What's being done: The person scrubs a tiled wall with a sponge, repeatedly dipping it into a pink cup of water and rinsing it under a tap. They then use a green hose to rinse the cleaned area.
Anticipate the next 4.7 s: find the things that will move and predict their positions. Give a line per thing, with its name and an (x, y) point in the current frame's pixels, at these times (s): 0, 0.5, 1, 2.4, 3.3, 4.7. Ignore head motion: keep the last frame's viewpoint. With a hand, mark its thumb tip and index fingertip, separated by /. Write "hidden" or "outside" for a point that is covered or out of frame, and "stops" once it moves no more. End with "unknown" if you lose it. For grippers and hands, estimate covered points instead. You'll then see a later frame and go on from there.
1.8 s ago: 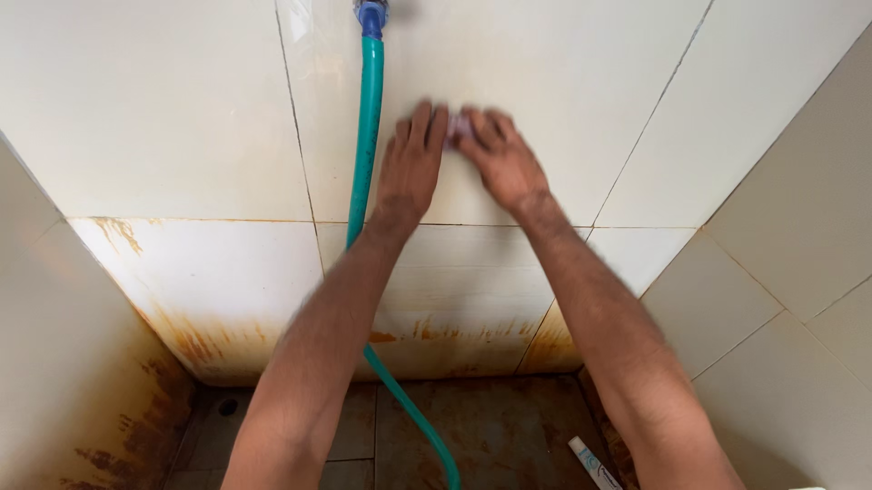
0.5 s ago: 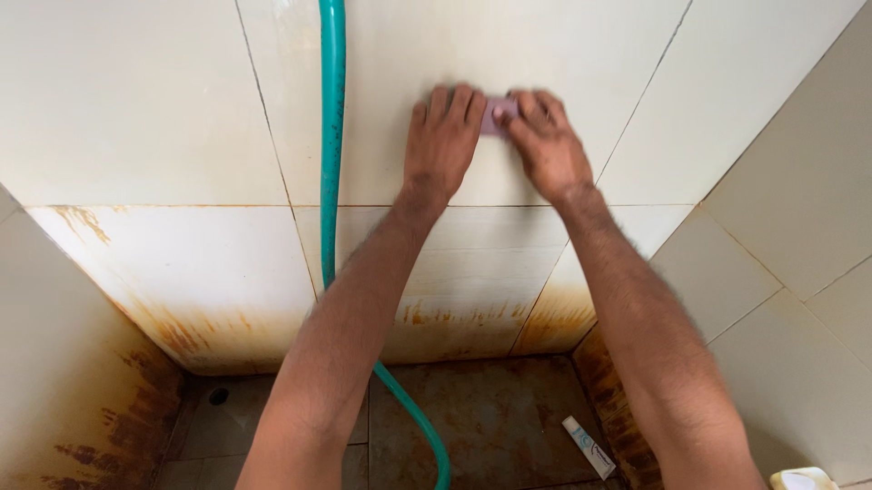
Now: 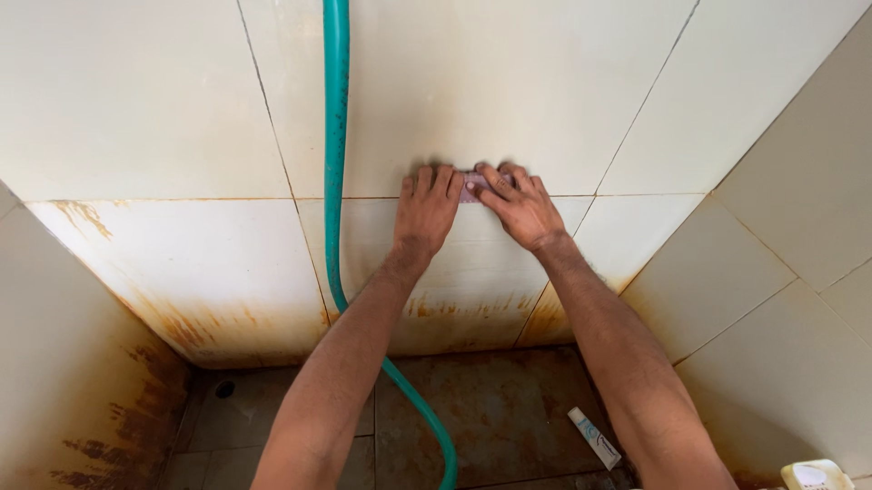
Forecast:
pink scrub brush with red and yellow bristles: (471, 186) (464, 76) (443, 153) (491, 127) (506, 100) (489, 172)
left hand: (435, 209)/(449, 176) (422, 98)/(432, 53) (405, 176)/(414, 139) (455, 145)/(461, 102) (445, 153)/(483, 98) (445, 232)/(466, 179)
right hand: (502, 204)/(474, 192) (482, 99)/(464, 74) (462, 170)/(444, 158) (505, 143)/(495, 128) (519, 127)/(518, 101) (515, 183)/(496, 170)

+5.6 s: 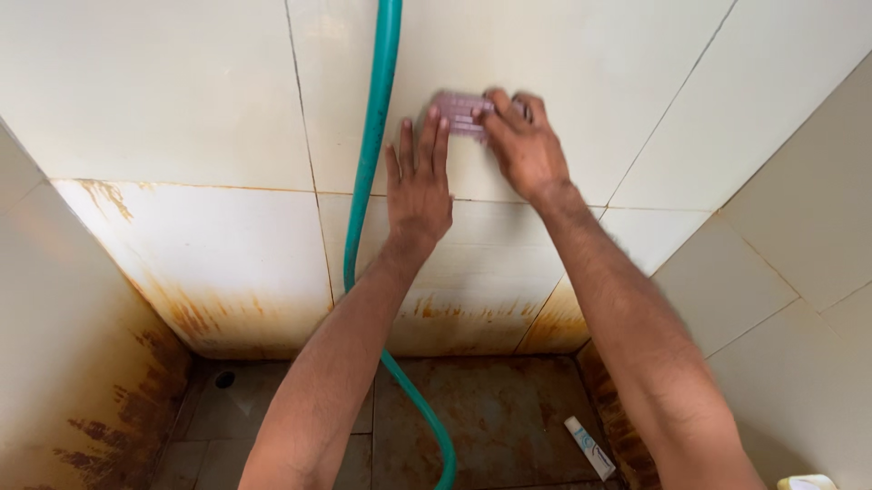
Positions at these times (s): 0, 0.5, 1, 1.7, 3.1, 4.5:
pink scrub brush with red and yellow bristles: (470, 114) (425, 128) (460, 128) (530, 190) (515, 347) outside
left hand: (446, 194)/(437, 120) (411, 203)/(400, 135) (441, 210)/(437, 133) (490, 242)/(517, 185) (462, 332)/(463, 273) unknown
right hand: (491, 139)/(483, 118) (454, 152)/(430, 128) (496, 151)/(469, 129) (549, 211)/(545, 192) (556, 343)/(501, 332) outside

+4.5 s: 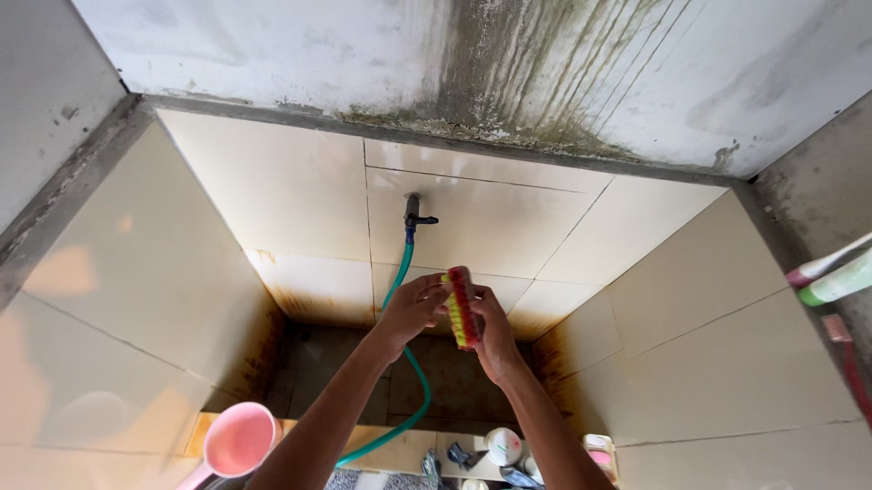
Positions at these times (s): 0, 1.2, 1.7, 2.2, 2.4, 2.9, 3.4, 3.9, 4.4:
pink scrub brush with red and yellow bristles: (461, 308) (382, 196) (397, 208) (413, 176) (416, 193) (480, 196) (559, 210) (469, 189) (367, 178)
left hand: (449, 287)/(449, 280) (362, 203)/(362, 189) (377, 198)/(379, 211) (389, 166)/(383, 179) (399, 183)/(389, 196) (469, 188)/(449, 202) (549, 202)/(531, 213) (455, 179)/(437, 193) (343, 167)/(342, 186)
right hand: (473, 302)/(461, 290) (411, 190)/(399, 199) (409, 204)/(401, 213) (431, 174)/(420, 183) (434, 189)/(424, 197) (502, 191)/(493, 199) (581, 204)/(568, 214) (489, 185)/(479, 194) (385, 170)/(379, 180)

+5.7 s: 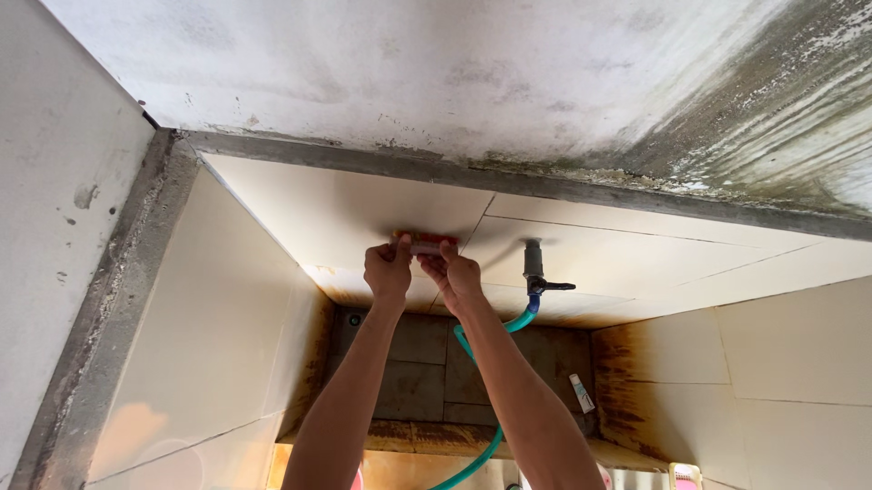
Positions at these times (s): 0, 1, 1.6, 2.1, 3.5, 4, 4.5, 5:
pink scrub brush with red and yellow bristles: (425, 244) (414, 244) (437, 221) (438, 240) outside outside outside (399, 478)
pink plastic water dipper with handle: (357, 480) (357, 480) (357, 480) (357, 480) (357, 480) (357, 480) (357, 480) (347, 464)
left hand: (407, 237)/(395, 250) (397, 236)/(386, 250) (418, 214)/(403, 224) (412, 233)/(409, 242) outside outside outside outside
right hand: (445, 241)/(433, 247) (433, 243)/(424, 249) (466, 219)/(448, 225) (459, 238)/(449, 245) outside outside (383, 488)/(375, 478) (404, 472)/(398, 472)

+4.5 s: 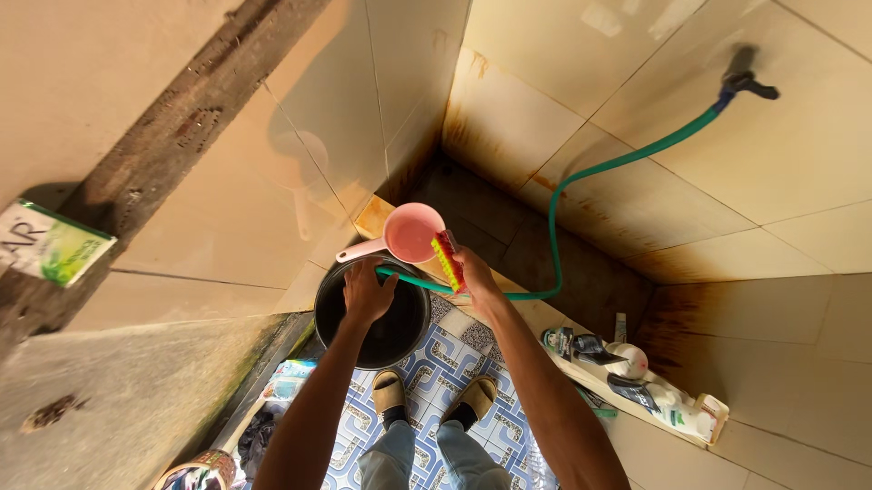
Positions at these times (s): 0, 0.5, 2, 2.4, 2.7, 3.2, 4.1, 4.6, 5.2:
pink scrub brush with red and yellow bristles: (448, 261) (462, 271) (634, 362) (639, 326) (620, 272) (750, 40) outside outside outside
pink plastic water dipper with handle: (414, 233) (417, 245) (686, 380) (718, 350) (686, 279) (675, 82) (556, 39) (532, 30) (546, 36)
left hand: (395, 280)/(379, 262) (384, 275)/(379, 259) (639, 417)/(607, 406) (666, 384)/(631, 372) (638, 315)/(604, 309) (631, 123)/(595, 141) (528, 75)/(510, 104) (508, 70)/(495, 99) (519, 75)/(506, 103)
right hand: (458, 253)/(448, 252) (471, 265)/(461, 268) (631, 387)/(652, 365) (625, 343)/(636, 311) (608, 291)/(618, 259) (723, 69)/(772, 10) (646, 8)/outside outside outside

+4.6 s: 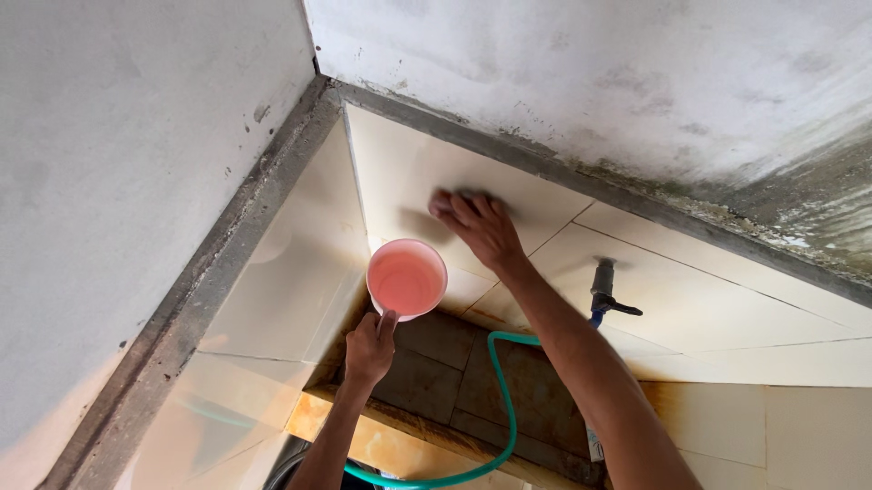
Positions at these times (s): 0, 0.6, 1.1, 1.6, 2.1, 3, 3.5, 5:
pink scrub brush with red and yellow bristles: (456, 206) (503, 217) (424, 162) (423, 200) (529, 220) (595, 237) (712, 309) (638, 450)
pink plastic water dipper with handle: (406, 279) (420, 278) (392, 276) (384, 284) (407, 287) (473, 295) (516, 333) (610, 432)
left hand: (392, 312)/(387, 332) (404, 310)/(399, 329) (373, 312)/(375, 329) (364, 321)/(366, 340) (385, 322)/(386, 341) (449, 325)/(444, 344) (498, 376)/(480, 390) (593, 488)/(560, 488)
right hand: (462, 223)/(438, 209) (510, 234)/(484, 222) (441, 182)/(405, 168) (434, 217)/(406, 209) (544, 240)/(512, 230) (599, 255)/(575, 246) (708, 333)/(699, 300) (625, 482)/(643, 426)

